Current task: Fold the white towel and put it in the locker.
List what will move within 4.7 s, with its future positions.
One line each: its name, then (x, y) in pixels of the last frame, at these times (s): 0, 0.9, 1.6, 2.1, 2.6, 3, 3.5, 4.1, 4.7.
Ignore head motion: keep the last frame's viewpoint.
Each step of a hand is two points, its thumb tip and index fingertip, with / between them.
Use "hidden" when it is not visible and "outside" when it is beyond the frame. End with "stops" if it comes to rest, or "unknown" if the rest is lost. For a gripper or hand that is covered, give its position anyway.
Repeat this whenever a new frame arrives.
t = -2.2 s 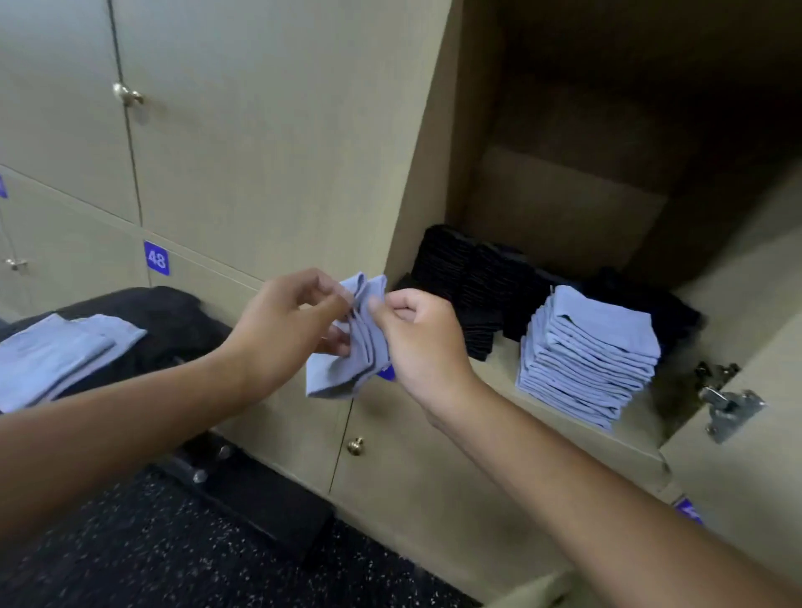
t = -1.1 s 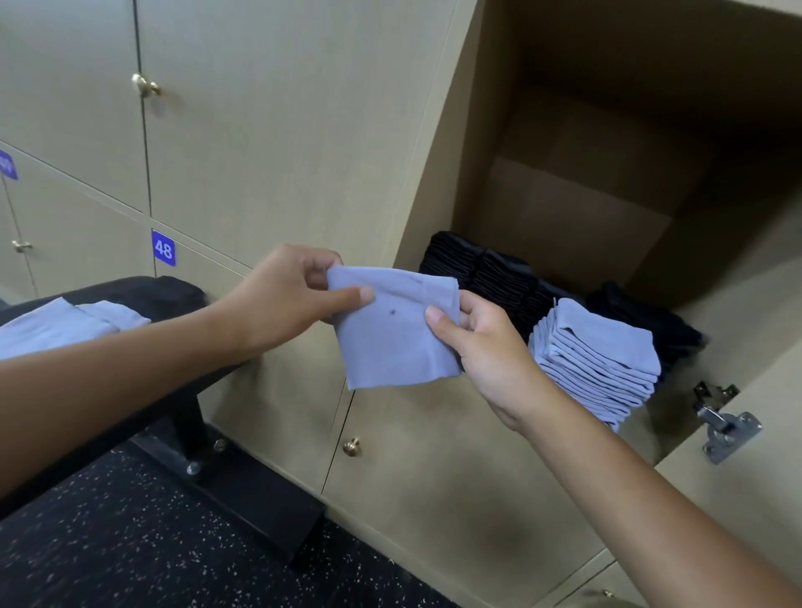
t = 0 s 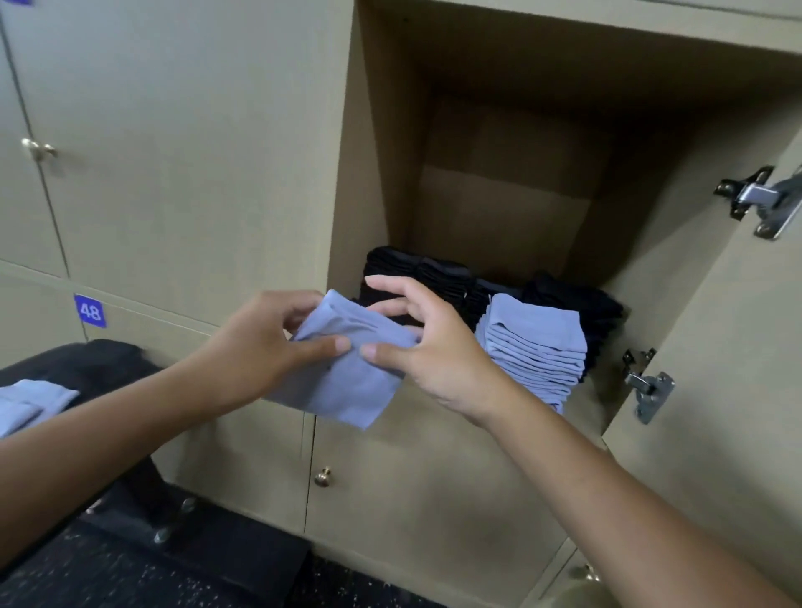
pale folded towel with dark spot: (341, 364) (487, 283) (526, 304) (530, 313) (518, 308) stops
pale folded towel: (28, 404) (28, 404) (28, 404) (28, 404) (28, 404) (28, 404) (28, 404) (28, 404) outside
left hand: (347, 340)/(352, 331) (469, 272)/(456, 253) (526, 300)/(514, 280) (521, 303)/(510, 291) (489, 300)/(480, 301) (357, 327)/(354, 329) (124, 346)/(116, 349) outside (1, 400)/outside
right hand: (364, 349)/(369, 282) (566, 260)/(586, 266) (580, 308)/(578, 293) (575, 315)/(579, 305) (552, 303)/(552, 294) (438, 298)/(438, 290) (266, 364)/(267, 342) (152, 414)/(145, 384) (187, 425)/(184, 394)

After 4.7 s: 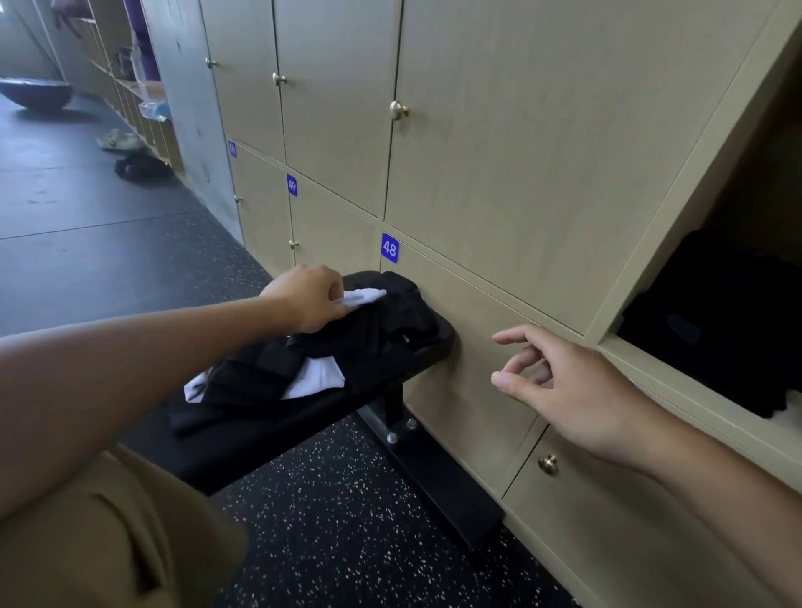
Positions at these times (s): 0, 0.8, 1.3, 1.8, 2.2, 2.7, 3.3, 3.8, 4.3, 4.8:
pale folded towel: (356, 298) (536, 320) (525, 333) (526, 365) (530, 368) (533, 365) (574, 329) (609, 328) (655, 333) (793, 317)
left hand: (353, 302)/(333, 307) (508, 336)/(501, 322) (548, 300)/(495, 322) (507, 315)/(499, 332) (535, 310)/(520, 332) (549, 284)/(549, 334) (539, 311)/(516, 267) (588, 340)/(586, 278) (630, 353)/(633, 270) (743, 317)/(746, 272)
right hand: (493, 371)/(490, 341) (560, 293)/(518, 303) (548, 314)/(503, 313) (552, 348)/(524, 344) (557, 349)/(538, 364) (546, 337)/(530, 337) (609, 339)/(585, 313) (646, 335)/(634, 323) (701, 341)/(755, 307) outside

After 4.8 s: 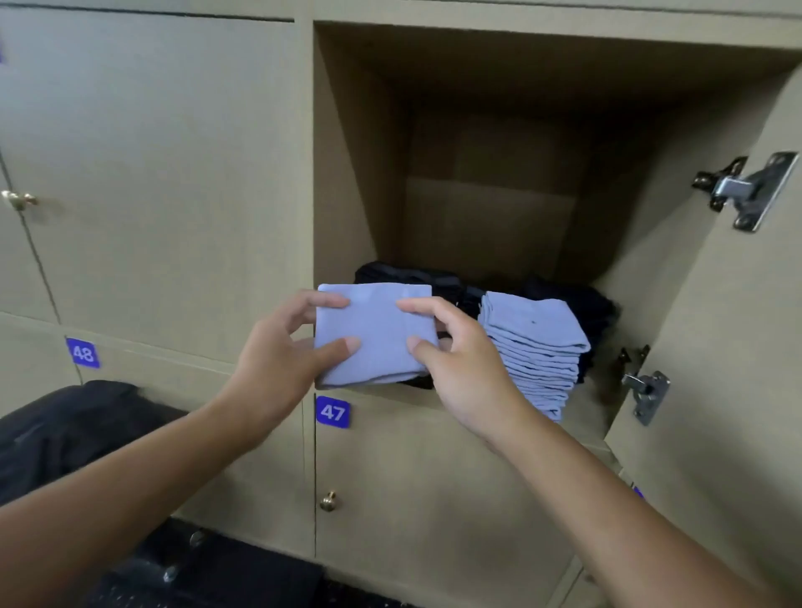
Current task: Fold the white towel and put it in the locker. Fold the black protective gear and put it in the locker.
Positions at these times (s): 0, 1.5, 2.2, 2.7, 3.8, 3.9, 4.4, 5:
pale folded towel: (373, 332) (528, 314) (533, 308) stops
black protective sleeve: hidden hidden hidden hidden (58, 451) (58, 451) (72, 411) (225, 404)
left hand: (355, 340)/(348, 306) (516, 312)/(499, 293) (419, 323)/(416, 325) (282, 376)/(278, 379) (59, 481)/(55, 435) (55, 479)/(51, 443) (84, 378)/(52, 372) (191, 363)/(170, 382)
right hand: (413, 339)/(394, 302) (569, 314)/(555, 314) (501, 308)/(493, 297) (391, 350)/(381, 339) (227, 426)/(221, 410) (232, 427)/(226, 412) (223, 420)/(220, 403) (197, 384)/(220, 361)

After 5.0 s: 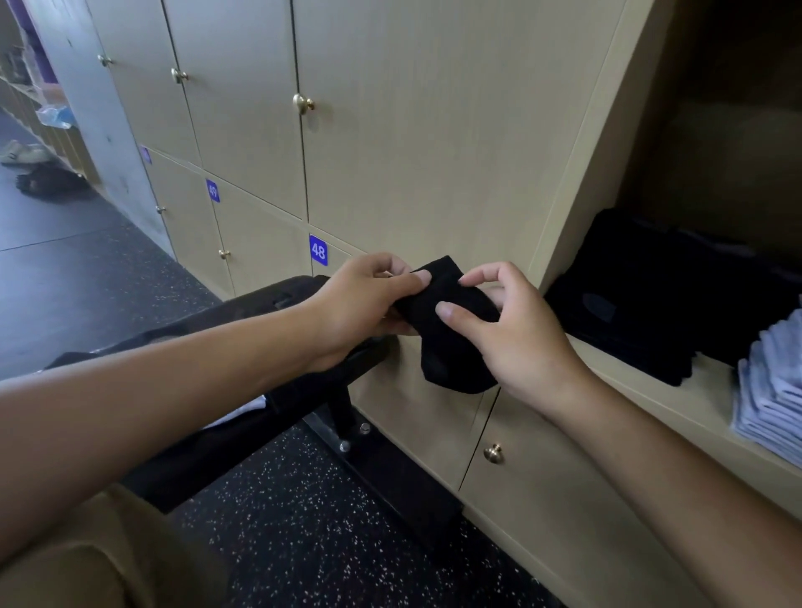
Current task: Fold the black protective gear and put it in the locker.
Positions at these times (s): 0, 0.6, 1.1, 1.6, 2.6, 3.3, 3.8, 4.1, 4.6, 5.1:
black protective sleeve: (451, 328) (501, 360) (550, 369) (634, 333) outside outside outside outside outside outside
left hand: (426, 278)/(408, 292) (468, 302)/(464, 325) (535, 309)/(523, 318) (592, 282)/(588, 295) outside outside outside outside outside outside
right hand: (434, 300)/(456, 283) (521, 302)/(514, 301) (579, 327)/(571, 342) (715, 333)/(727, 351) outside outside outside outside stops

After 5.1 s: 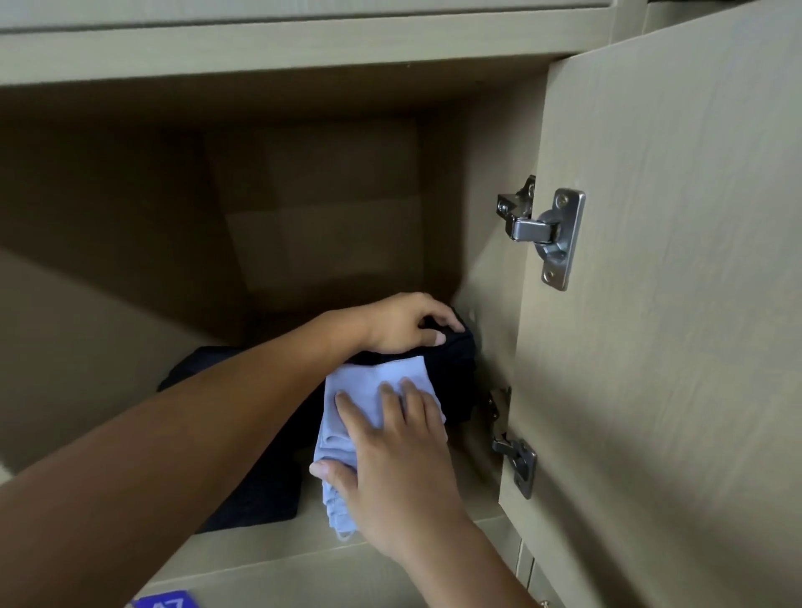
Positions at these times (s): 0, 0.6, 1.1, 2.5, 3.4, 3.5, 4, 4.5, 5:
black protective sleeve: (449, 338) (423, 328) stops
left hand: (439, 336)/(458, 328) (349, 321)/(358, 322) outside outside outside outside outside outside outside
right hand: (323, 457)/(351, 414) (316, 451)/(354, 416) (209, 531)/(224, 484) outside outside outside outside/(52, 599) outside/(92, 607) (153, 587)/(162, 599)

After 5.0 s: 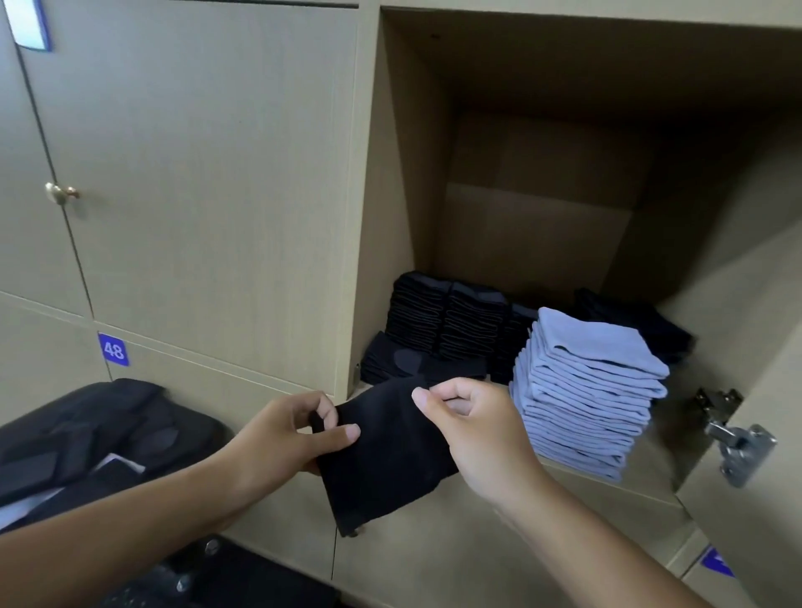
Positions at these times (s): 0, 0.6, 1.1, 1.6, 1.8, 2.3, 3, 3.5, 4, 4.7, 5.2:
black protective sleeve: (386, 451) (439, 434) (475, 422) (571, 329) (609, 261) (640, 250) (622, 292) (639, 319) stops
left hand: (362, 429)/(330, 438) (430, 433)/(399, 390) (460, 404)/(423, 359) (479, 373)/(461, 341) (485, 388)/(476, 365) (478, 413)/(473, 391) (467, 423)/(465, 399) (459, 427)/(454, 404) (437, 426)/(432, 404) (369, 409)/(357, 408) (296, 412)/(278, 416)
right hand: (418, 388)/(419, 400) (458, 393)/(467, 386) (508, 383)/(528, 362) (590, 304)/(571, 280) (626, 251)/(621, 222) (672, 250)/(667, 224) (656, 296)/(653, 285) (569, 274)/(587, 277) (557, 292)/(583, 290) (509, 326)/(501, 340) (403, 406)/(403, 405)

